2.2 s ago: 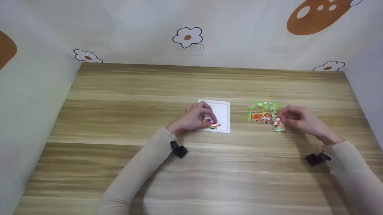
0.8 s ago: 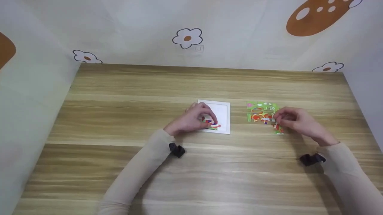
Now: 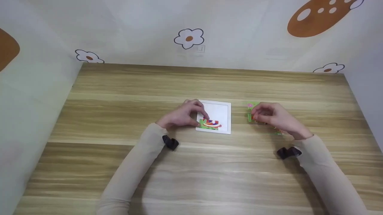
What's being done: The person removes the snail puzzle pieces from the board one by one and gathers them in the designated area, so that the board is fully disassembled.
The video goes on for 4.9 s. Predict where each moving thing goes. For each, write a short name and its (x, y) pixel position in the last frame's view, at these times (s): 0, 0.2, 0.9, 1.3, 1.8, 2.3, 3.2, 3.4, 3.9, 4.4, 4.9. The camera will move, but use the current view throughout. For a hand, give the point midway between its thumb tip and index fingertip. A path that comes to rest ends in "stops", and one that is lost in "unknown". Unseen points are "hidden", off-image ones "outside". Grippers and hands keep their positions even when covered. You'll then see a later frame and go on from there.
red, blue and white striped puzzle piece: (214, 125) (214, 125) (214, 125) (214, 125) (214, 125) (213, 125) (215, 125) (218, 123) (231, 123) (242, 124) (251, 125)
right hand: (250, 118) (246, 118) (225, 121) (220, 124) (217, 126) (217, 125) (219, 124) (222, 122) (235, 121) (246, 122) (255, 123)

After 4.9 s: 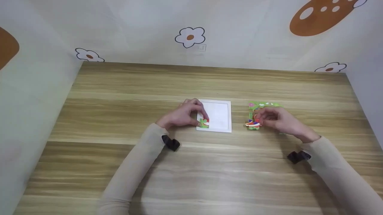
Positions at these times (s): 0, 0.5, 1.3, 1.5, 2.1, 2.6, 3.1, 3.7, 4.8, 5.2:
red, blue and white striped puzzle piece: (253, 125) (262, 126) (268, 128) stops
left hand: (202, 124) (201, 124) (202, 124) (201, 124) (202, 124) (200, 124) (197, 117) (199, 115) unknown
right hand: (256, 123) (264, 125) (269, 128) (270, 128) (267, 126) (252, 123) (238, 121) (222, 121) (208, 124) (207, 123)

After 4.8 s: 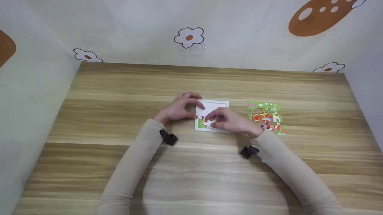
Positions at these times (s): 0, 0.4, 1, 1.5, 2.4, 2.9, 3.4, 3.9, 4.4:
green corner puzzle piece with red tab: (202, 123) (203, 123) (202, 123) (206, 122) (223, 119) (234, 120) (244, 123) (252, 127) (253, 129)
right hand: (207, 125) (206, 124) (206, 122) (210, 121) (226, 116) (237, 118) (245, 122) (254, 125) (256, 128)

